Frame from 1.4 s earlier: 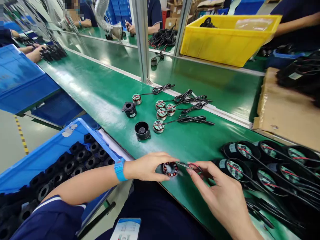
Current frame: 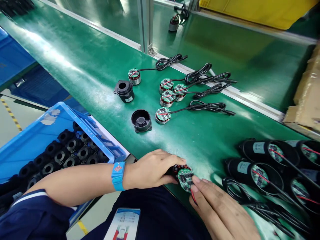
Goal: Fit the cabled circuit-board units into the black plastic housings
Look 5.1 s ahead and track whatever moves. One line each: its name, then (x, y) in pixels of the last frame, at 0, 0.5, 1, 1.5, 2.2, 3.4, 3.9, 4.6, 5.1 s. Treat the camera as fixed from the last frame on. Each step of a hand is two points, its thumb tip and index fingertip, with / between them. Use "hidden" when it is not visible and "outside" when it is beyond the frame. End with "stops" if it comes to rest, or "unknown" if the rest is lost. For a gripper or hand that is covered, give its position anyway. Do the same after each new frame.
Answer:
cabled circuit-board unit: (185, 177) (184, 175) (184, 172) (183, 171) (182, 170) (185, 171) (185, 169) (182, 172) (186, 181)
left hand: (179, 182)/(187, 166) (181, 182)/(186, 167) (182, 180)/(186, 162) (185, 188)/(186, 161) (186, 189)/(188, 161) (185, 185)/(190, 163) (183, 185)/(191, 163) (183, 185)/(193, 163) (183, 193)/(201, 182)
right hand: (197, 201)/(188, 191) (195, 200)/(185, 189) (194, 193)/(189, 184) (200, 198)/(186, 182) (201, 195)/(187, 181) (191, 185)/(188, 177) (191, 184)/(188, 177) (205, 181)/(201, 161) (208, 194)/(205, 194)

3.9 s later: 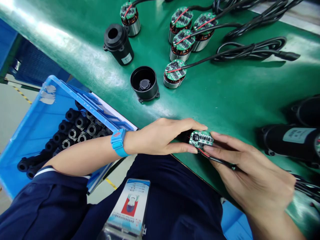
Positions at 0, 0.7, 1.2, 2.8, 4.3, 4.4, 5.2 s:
black plastic housing: (145, 84) (145, 84) (145, 84) (145, 84) (145, 84) (145, 84) (182, 163)
cabled circuit-board unit: (201, 139) (198, 143) (207, 153) hidden (198, 116) (196, 114) (196, 114)
cabled circuit-board unit: hidden hidden hidden outside (261, 220) (240, 188) (307, 194)
left hand: (199, 156)/(210, 132) (199, 157)/(215, 131) (200, 166)/(233, 153) (187, 133)/(197, 100) (204, 135)/(190, 113) (167, 98)/(136, 64) (199, 189)/(173, 133)
right hand: (207, 155)/(205, 147) (229, 151)/(227, 128) (236, 167)/(234, 168) outside (233, 205)/(244, 183) (228, 188)/(238, 165) (300, 201)/(298, 163)

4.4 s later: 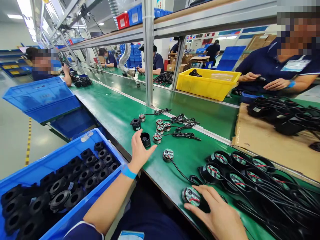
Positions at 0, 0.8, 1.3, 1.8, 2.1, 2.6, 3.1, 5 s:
black plastic housing: (146, 140) (163, 182) (173, 186) (174, 183) (170, 180) (165, 175) (173, 189) (205, 197)
cabled circuit-board unit: (191, 197) (199, 178) (178, 179) (178, 179) (174, 178) (167, 174) (176, 188) (210, 196)
left hand: (156, 145)/(146, 132) (173, 203)/(157, 157) (187, 202)/(181, 175) (183, 197)/(178, 172) (179, 193)/(176, 169) (174, 192)/(168, 164) (185, 206)/(179, 175) (201, 232)/(202, 180)
right hand: (189, 204)/(194, 190) (204, 189)/(205, 177) (183, 190)/(182, 173) (176, 194)/(178, 170) (173, 191)/(176, 169) (201, 209)/(195, 195) (207, 209)/(203, 194) (211, 208)/(215, 191)

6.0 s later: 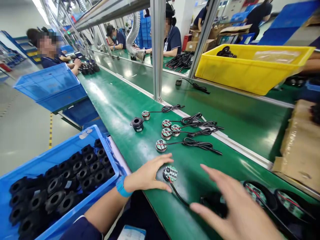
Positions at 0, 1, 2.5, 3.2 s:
cabled circuit-board unit: (170, 174) (202, 196) (165, 200) (173, 197)
black plastic housing: (138, 124) (148, 167) (165, 198) (172, 197)
left hand: (170, 187)/(173, 159) (149, 178)/(141, 156) (171, 217)/(169, 182) (179, 226)/(177, 188)
right hand: (187, 200)/(194, 167) (200, 207)/(209, 187) outside/(206, 219) outside/(220, 228)

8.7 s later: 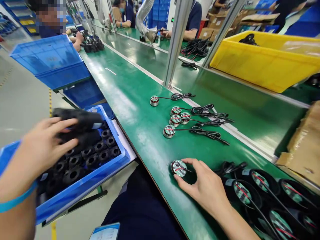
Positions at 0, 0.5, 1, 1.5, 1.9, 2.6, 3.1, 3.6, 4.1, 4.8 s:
cabled circuit-board unit: (178, 168) (179, 167) (183, 167) (227, 194) (194, 186) (175, 175) (167, 169) (157, 171) (161, 172) (165, 177)
bunch of black plastic housings: hidden (156, 113) (149, 109) stops
black plastic housing: hidden hidden (155, 123) (180, 176) (176, 181) (169, 175) (164, 171) (157, 170) (159, 172) (164, 177)
right hand: (178, 173)/(183, 162) (180, 171)/(182, 160) (185, 171)/(189, 160) (228, 205)/(237, 184) (186, 205)/(199, 173) (174, 182)/(178, 166) (171, 181)/(172, 161) (199, 207)/(195, 189) (192, 202)/(187, 182) (193, 207)/(186, 182)

